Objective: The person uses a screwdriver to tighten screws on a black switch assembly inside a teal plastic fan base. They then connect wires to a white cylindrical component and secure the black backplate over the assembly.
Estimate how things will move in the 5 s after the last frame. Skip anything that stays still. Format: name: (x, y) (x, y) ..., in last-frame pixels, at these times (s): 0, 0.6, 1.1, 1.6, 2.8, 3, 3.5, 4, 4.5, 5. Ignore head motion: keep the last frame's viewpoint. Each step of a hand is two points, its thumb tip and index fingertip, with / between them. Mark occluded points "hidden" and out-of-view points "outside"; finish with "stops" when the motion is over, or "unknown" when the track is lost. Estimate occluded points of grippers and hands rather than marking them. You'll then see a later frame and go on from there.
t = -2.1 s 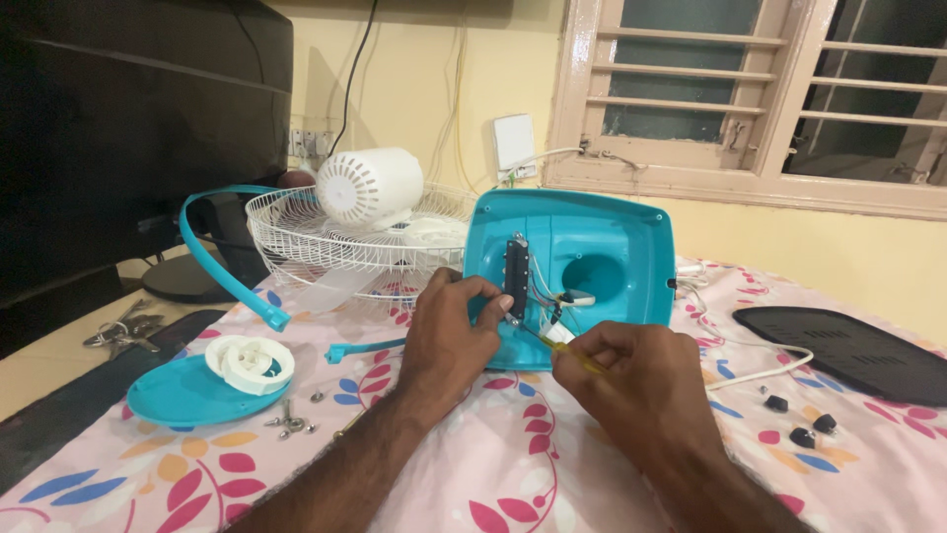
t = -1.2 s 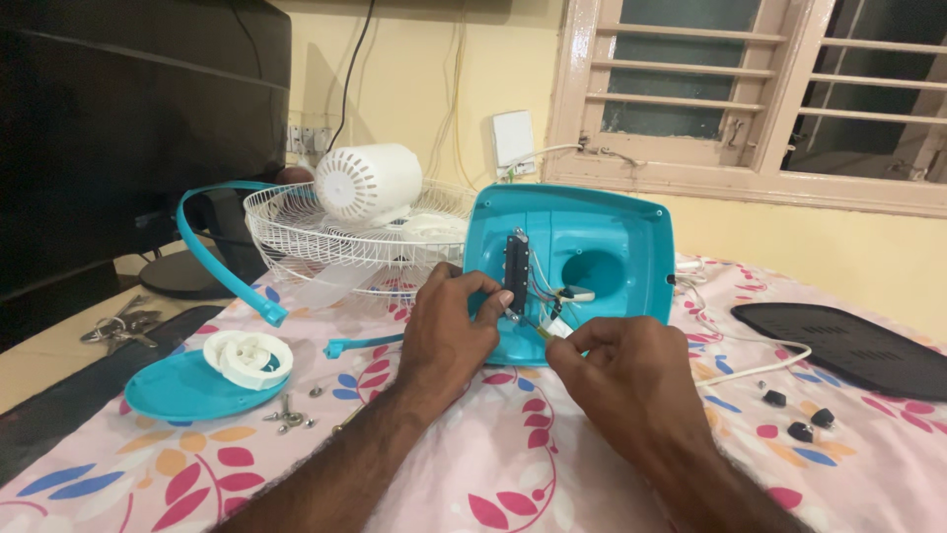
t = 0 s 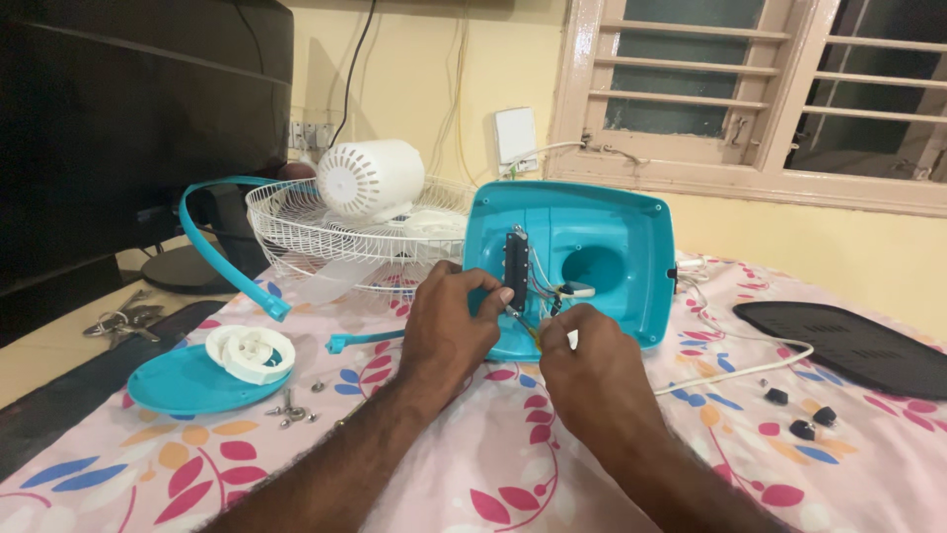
yellow-handled screwdriver: (534, 338) (533, 334) (543, 343) (544, 344) (542, 336) (555, 342) (549, 337) (543, 331) (544, 335) (522, 323)
right hand: (542, 323)/(559, 341) (535, 349)/(566, 361) (528, 345)/(576, 341) (534, 344)/(560, 366) (550, 340)/(578, 341) (550, 357)/(576, 344) (534, 308)/(568, 341) (531, 333)/(562, 326) (536, 348)/(569, 329) (534, 337)/(566, 356)

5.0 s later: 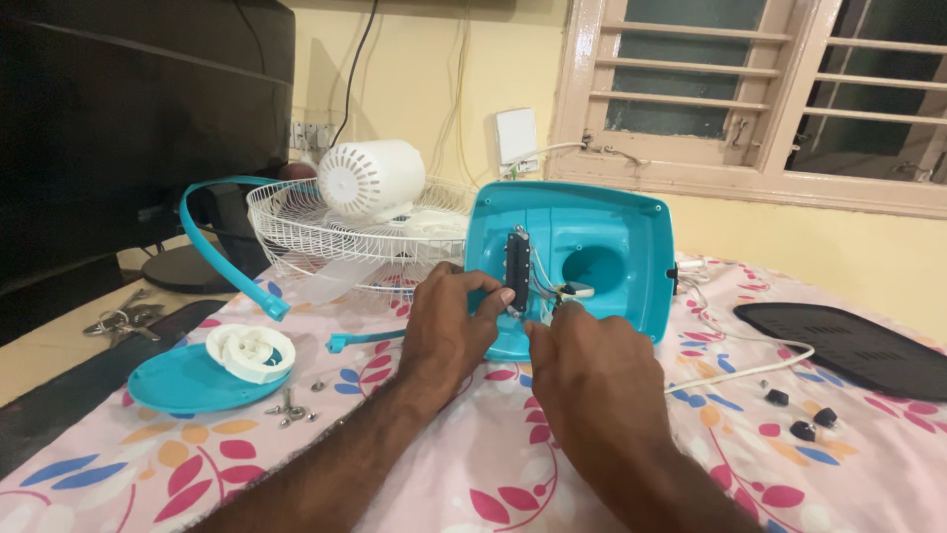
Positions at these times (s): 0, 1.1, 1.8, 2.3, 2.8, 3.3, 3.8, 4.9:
yellow-handled screwdriver: (524, 320) (527, 321) (547, 346) (541, 324) (544, 334) (528, 323) (537, 332) (543, 334)
right hand: (535, 334)/(567, 353) (537, 331)/(567, 344) (540, 355)/(562, 354) (553, 316)/(580, 359) (544, 349)/(576, 343) (542, 324)/(576, 351) (538, 348)/(563, 347) (548, 342)/(537, 338)

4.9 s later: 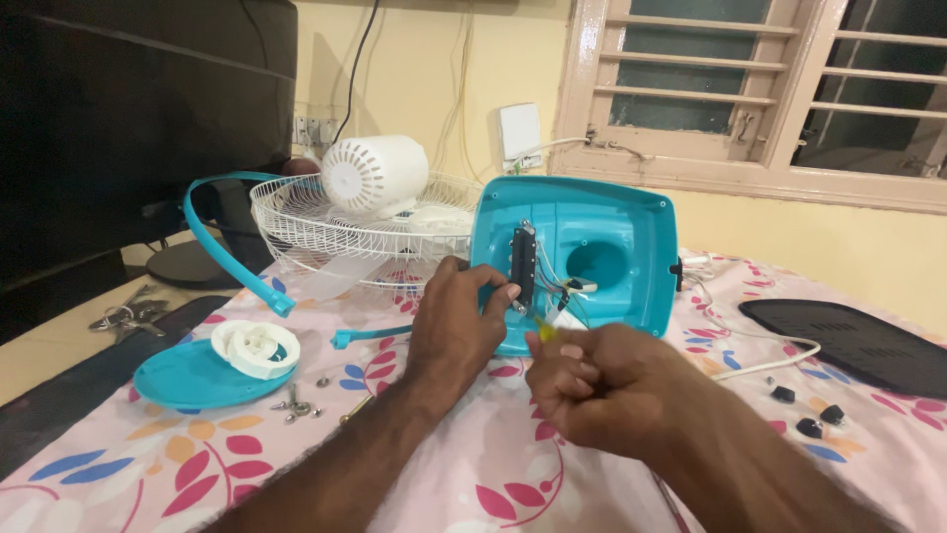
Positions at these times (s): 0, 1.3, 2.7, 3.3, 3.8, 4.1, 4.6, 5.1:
yellow-handled screwdriver: (547, 332) (566, 236) (562, 235) (562, 233) (547, 229) (566, 236) (541, 227) (545, 228)
right hand: (552, 340)/(542, 335) (542, 232)/(571, 241) (545, 240)/(569, 236) (562, 246)/(593, 245) (553, 219)/(589, 253) (561, 241)/(595, 236) (547, 208)/(588, 224) (560, 229)/(586, 227)

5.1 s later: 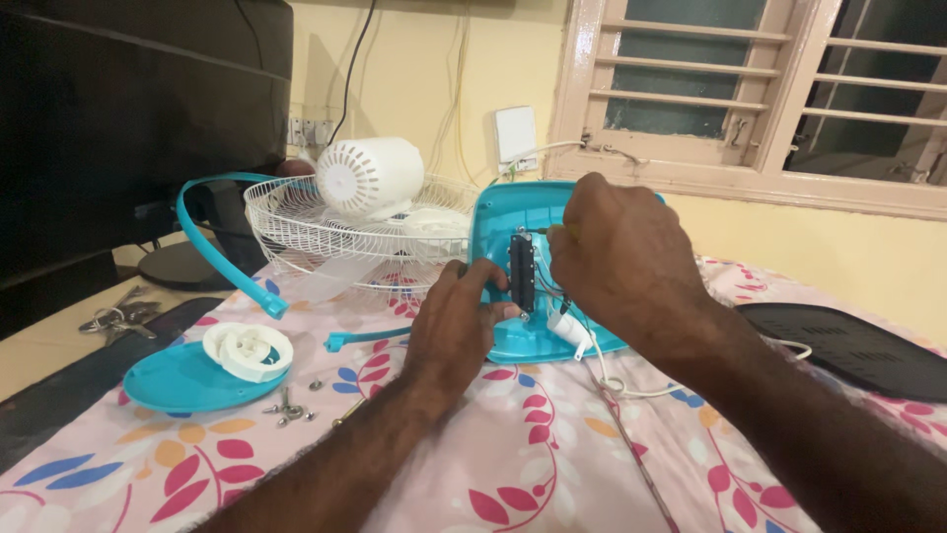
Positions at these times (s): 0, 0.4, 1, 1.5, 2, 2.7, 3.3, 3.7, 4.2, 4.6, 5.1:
yellow-handled screwdriver: (542, 231) (544, 232) (549, 238) (554, 245) (563, 241) (540, 233) (544, 247) (555, 241) (539, 238) (550, 249) (557, 245)
left hand: (514, 308)/(501, 283) (514, 312)/(501, 290) (514, 314)/(501, 292) (514, 312)/(504, 292) (515, 307)/(505, 274) (514, 312)/(505, 273) (515, 312)/(505, 268) (507, 317)/(507, 241) (511, 318)/(508, 242) (517, 314)/(511, 238) (514, 313)/(513, 235)
right hand: (557, 232)/(583, 230) (549, 220)/(583, 250) (562, 244)/(593, 267) (570, 237)/(555, 271) (565, 246)/(592, 265) (551, 224)/(589, 241) (552, 251)/(564, 254) (559, 246)/(586, 283) (547, 224)/(586, 242) (551, 253)/(554, 257) (557, 248)/(579, 275)

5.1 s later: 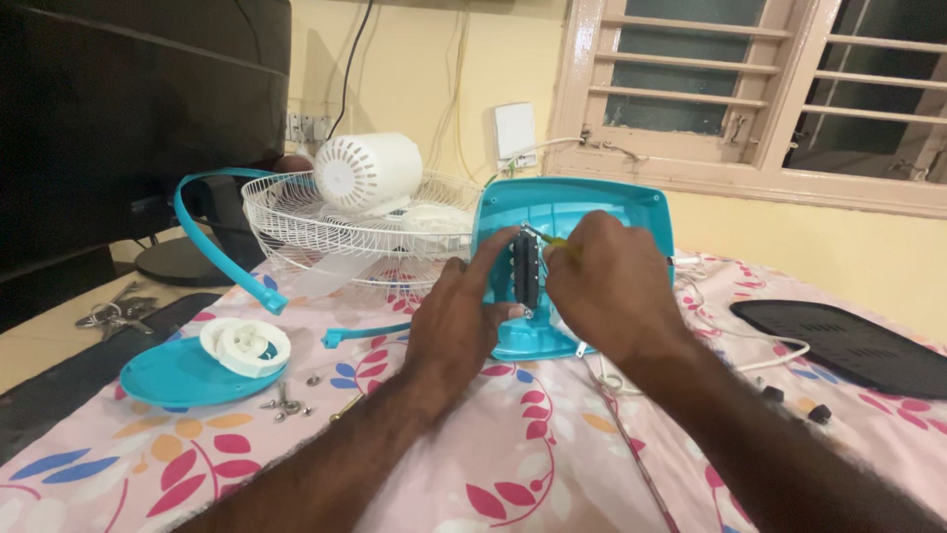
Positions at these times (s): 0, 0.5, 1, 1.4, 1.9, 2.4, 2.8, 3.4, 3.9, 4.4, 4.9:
yellow-handled screwdriver: (555, 243) (544, 240) (535, 238) (538, 237) (592, 341) (550, 338) (549, 336) (554, 339) (561, 347) (554, 342) (540, 328)
left hand: (512, 311)/(511, 233) (510, 315)/(504, 234) (507, 322)/(503, 237) (518, 317)/(505, 228) (510, 317)/(509, 233) (509, 307)/(506, 236) (510, 307)/(505, 232) (520, 293)/(482, 249) (521, 294)/(485, 262) (515, 302)/(481, 274) (516, 303)/(483, 267)
right hand: (555, 246)/(576, 273) (548, 238)/(573, 256) (545, 239)/(552, 248) (551, 247)/(557, 250) (586, 323)/(571, 347) (562, 342)/(571, 368) (564, 341)/(569, 370) (566, 341)/(567, 375) (550, 348)/(571, 369) (544, 341)/(572, 362) (550, 329)/(544, 355)

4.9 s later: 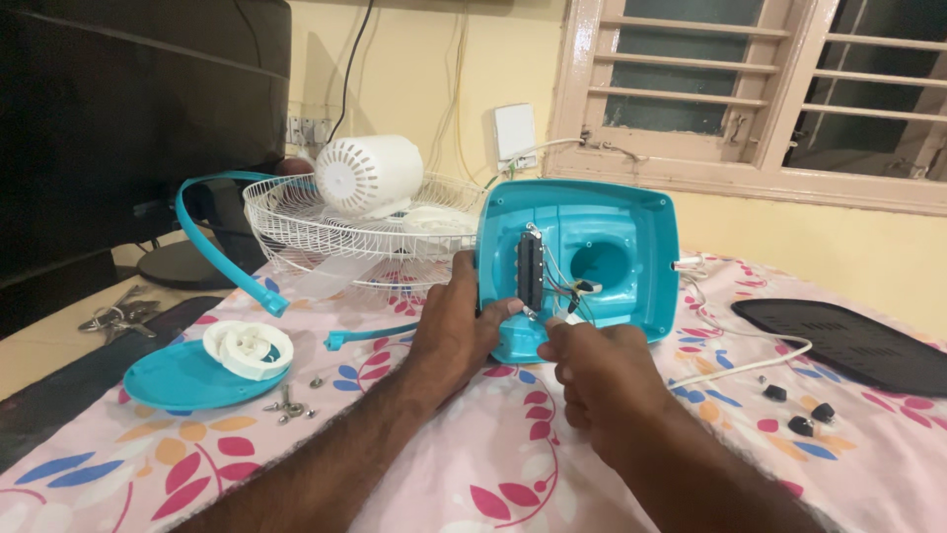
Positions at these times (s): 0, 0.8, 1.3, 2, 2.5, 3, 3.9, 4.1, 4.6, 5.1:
yellow-handled screwdriver: (542, 327) (537, 326) (541, 339) (617, 292) (607, 334) (592, 310) (594, 300) (606, 300) (611, 291) (617, 281)
white cylindrical capacitor: (573, 318) (573, 318) (573, 318) (573, 318) (532, 318) (551, 289) (571, 264) (574, 276) (560, 284) (579, 284)
left hand: (517, 302)/(484, 266) (518, 306)/(485, 268) (508, 295)/(483, 260) (468, 274)/(443, 263) (472, 279)/(447, 262) (481, 282)/(455, 267) (485, 283)/(462, 274) (484, 285)/(461, 277) (476, 281)/(459, 266) (476, 285)/(458, 269)
right hand: (552, 328)/(546, 354) (567, 337)/(595, 344) (541, 340)/(540, 333) (586, 303)/(600, 341) (568, 299)/(559, 318) (568, 279)/(558, 300) (576, 276)/(577, 282) (579, 277)/(585, 289) (583, 275)/(591, 295) (585, 288)/(587, 294)

